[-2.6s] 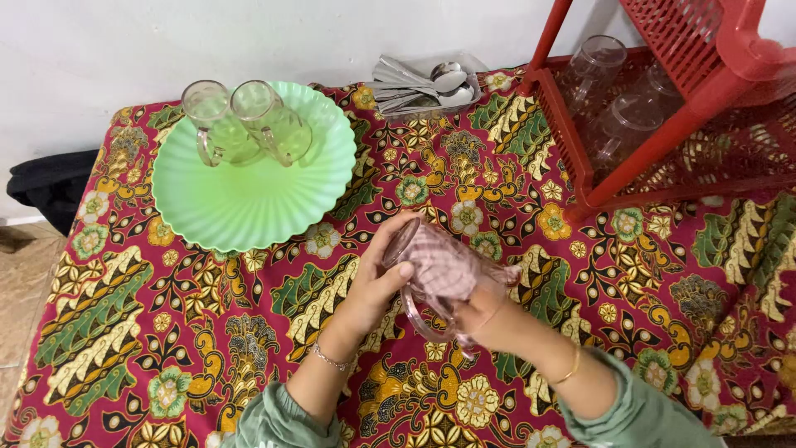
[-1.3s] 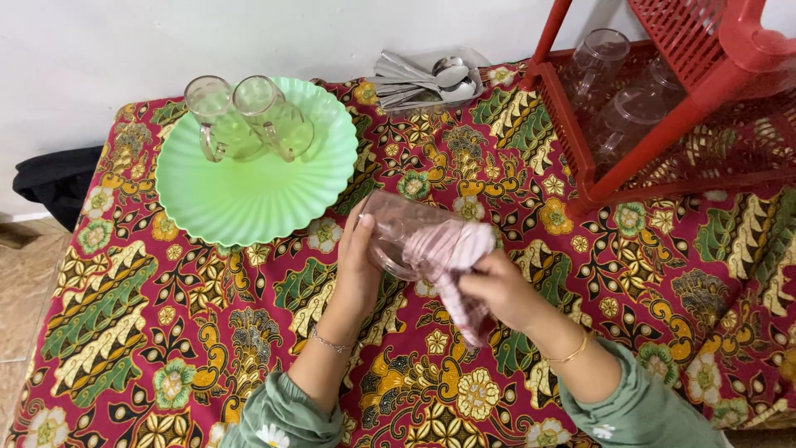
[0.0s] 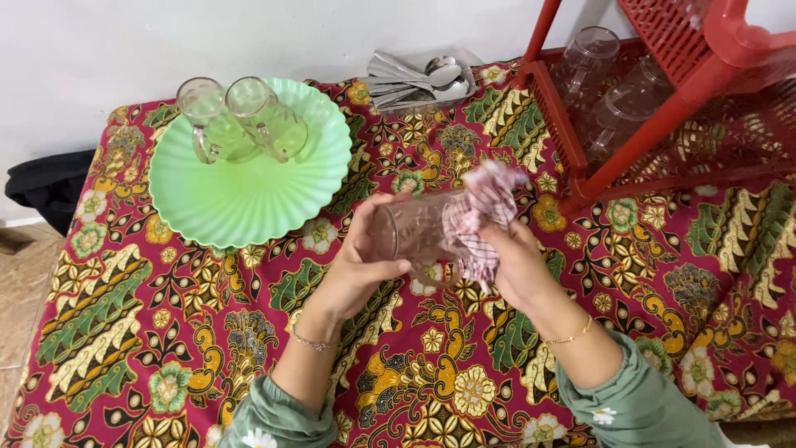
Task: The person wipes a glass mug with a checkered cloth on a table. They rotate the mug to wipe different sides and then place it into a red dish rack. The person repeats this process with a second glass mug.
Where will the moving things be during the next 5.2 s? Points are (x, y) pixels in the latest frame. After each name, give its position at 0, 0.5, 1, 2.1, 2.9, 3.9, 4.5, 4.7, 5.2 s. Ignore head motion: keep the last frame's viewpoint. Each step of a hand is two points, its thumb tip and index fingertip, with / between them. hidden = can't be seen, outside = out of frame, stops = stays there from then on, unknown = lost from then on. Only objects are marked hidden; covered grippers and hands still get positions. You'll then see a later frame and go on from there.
clear glass mug: (420, 229) (423, 232) (415, 223) (425, 229) (415, 229) (408, 224) (408, 230) (411, 228) (397, 221)
pink checkered cloth: (480, 224) (479, 224) (459, 243) (475, 233) (465, 242) (443, 247) (459, 235) (474, 225) (458, 228)
left hand: (416, 266)/(396, 190) (431, 260)/(404, 211) (410, 235)/(385, 190) (431, 277)/(380, 183) (421, 250)/(382, 194) (377, 217)/(376, 197) (390, 228)/(380, 202) (388, 224)/(383, 199) (377, 214)/(365, 194)
right hand: (473, 225)/(462, 214) (473, 235)/(461, 223) (457, 260)/(448, 220) (466, 236)/(454, 231) (458, 252)/(452, 225) (453, 268)/(438, 236) (467, 241)/(446, 215) (476, 222)/(470, 191) (498, 200)/(452, 193)

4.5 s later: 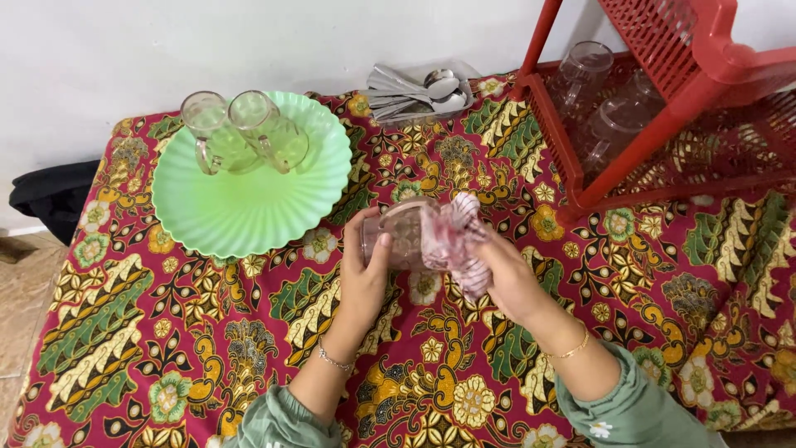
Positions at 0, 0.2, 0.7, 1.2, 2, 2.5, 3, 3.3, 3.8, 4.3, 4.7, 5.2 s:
clear glass mug: (405, 236) (408, 235) (394, 228) (402, 228) (408, 239) (400, 251) (432, 234) (429, 231) (428, 237) (426, 234) (424, 231) (411, 221)
pink checkered cloth: (456, 241) (470, 231) (455, 234) (452, 241) (460, 238) (454, 248) (508, 231) (471, 242) (482, 237) (458, 246) (462, 244) (444, 254)
left hand: (388, 235)/(377, 209) (385, 231)/(381, 206) (374, 221)/(363, 202) (389, 232)/(366, 207) (398, 253)/(374, 215) (406, 273)/(372, 227) (430, 268)/(407, 232) (417, 265)/(400, 224) (425, 259)/(412, 236) (429, 262)/(399, 229) (431, 261)/(392, 225) (421, 259)/(415, 222)
right hand: (464, 247)/(443, 222) (473, 228)/(466, 197) (494, 206)/(448, 200) (449, 249)/(447, 225) (459, 247)/(442, 233) (462, 272)/(446, 268) (539, 195)/(518, 191) (441, 277)/(444, 268) (476, 232)/(490, 220) (457, 250)/(457, 241) (458, 244)/(461, 236) (438, 282)/(436, 276)

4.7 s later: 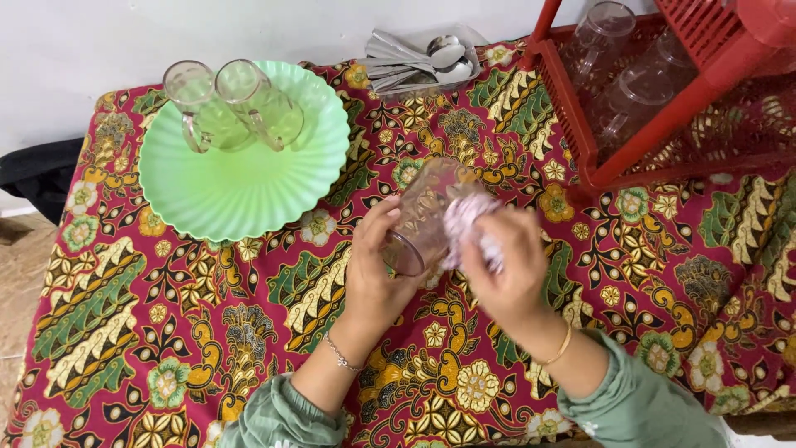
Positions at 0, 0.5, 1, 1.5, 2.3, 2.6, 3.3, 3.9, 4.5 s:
clear glass mug: (429, 214) (415, 204) (390, 210) (389, 209) (398, 207) (403, 203) (397, 199) (410, 198) (423, 212)
pink checkered cloth: (470, 229) (451, 240) (463, 224) (458, 229) (476, 217) (465, 213) (439, 235) (450, 254) (446, 247)
left hand: (436, 246)/(396, 208) (425, 244)/(420, 205) (427, 234)/(421, 204) (428, 242)/(428, 203) (416, 228)/(359, 192) (405, 220)/(368, 214) (385, 209)/(370, 195) (379, 206)/(395, 193) (382, 206)/(410, 222)
right hand: (465, 229)/(469, 221) (444, 269)/(442, 263) (453, 238)/(455, 233) (436, 252)/(436, 248) (469, 218)/(475, 213) (461, 224)/(461, 219) (429, 249)/(430, 242) (453, 243)/(435, 222) (445, 246)/(433, 231)

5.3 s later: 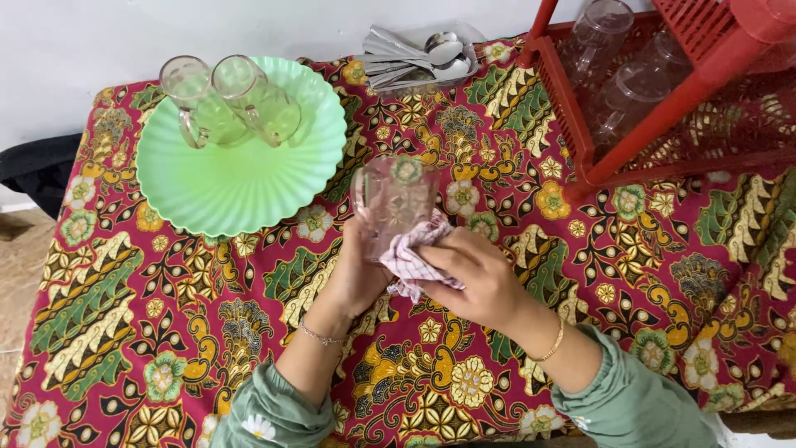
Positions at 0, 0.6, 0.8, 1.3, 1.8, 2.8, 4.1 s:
clear glass mug: (400, 209) (403, 241) (408, 232) (415, 226) (412, 224) (395, 225) (398, 204)
pink checkered cloth: (414, 253) (454, 233) (451, 226) (462, 277) (433, 283) (438, 274) (438, 263)
left hand: (358, 202)/(409, 195) (364, 207)/(425, 218) (386, 223)/(399, 191) (419, 237)/(386, 168) (409, 222)/(377, 162) (398, 214)/(354, 194) (358, 202)/(372, 222)
right hand: (417, 273)/(419, 253) (461, 239)/(464, 233) (452, 239)/(452, 234) (482, 216)/(445, 224) (441, 258)/(429, 248) (430, 249)/(433, 230) (456, 230)/(451, 224)

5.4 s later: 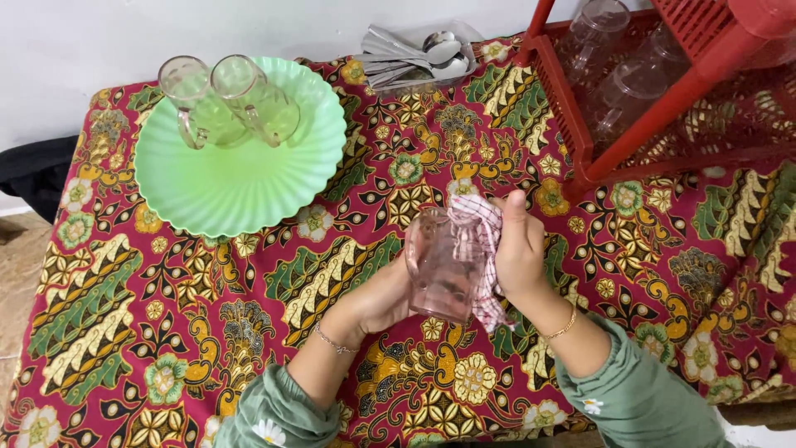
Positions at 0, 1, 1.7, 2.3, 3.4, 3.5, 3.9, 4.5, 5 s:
clear glass mug: (445, 266) (442, 235) (420, 211) (431, 212) (425, 216) (438, 221) (409, 208) (408, 222) (429, 240)
pink checkered cloth: (480, 249) (473, 232) (464, 226) (476, 234) (468, 258) (476, 250) (449, 245) (442, 264) (447, 273)
left hand: (417, 218)/(464, 250) (454, 274)/(427, 191) (433, 244)/(414, 192) (446, 252)/(404, 197) (423, 233)/(386, 182) (444, 261)/(403, 190) (350, 209)/(396, 187) (380, 244)/(400, 201) (417, 242)/(417, 213)
right hand: (530, 193)/(488, 239) (499, 193)/(481, 236) (468, 211)/(453, 201) (479, 210)/(465, 204) (475, 212)/(455, 231) (489, 194)/(459, 219) (451, 233)/(443, 227) (452, 237)/(440, 240) (445, 270)/(421, 249)

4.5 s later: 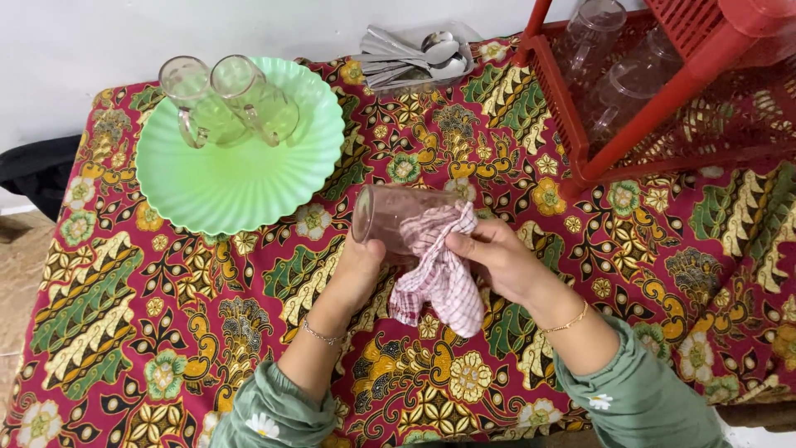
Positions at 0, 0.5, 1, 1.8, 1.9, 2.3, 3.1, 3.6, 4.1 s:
clear glass mug: (405, 221) (426, 240) (421, 236) (426, 248) (424, 250) (421, 234) (432, 247) (425, 255) (426, 257)
pink checkered cloth: (439, 264) (444, 272) (446, 256) (438, 276) (437, 270) (438, 263) (442, 266) (434, 276) (429, 279)
left hand: (377, 243)/(398, 201) (414, 242)/(415, 213) (408, 241)/(411, 210) (416, 245)/(423, 227) (421, 245)/(420, 226) (386, 213)/(396, 185) (405, 211)/(418, 199) (394, 232)/(415, 197) (402, 211)/(410, 215)
right hand: (449, 237)/(437, 240) (441, 269)/(418, 249) (408, 297)/(410, 273) (410, 348)/(393, 246) (391, 322)/(407, 238) (414, 315)/(410, 296) (404, 278)/(401, 247) (403, 292)/(396, 249) (396, 322)/(386, 247)

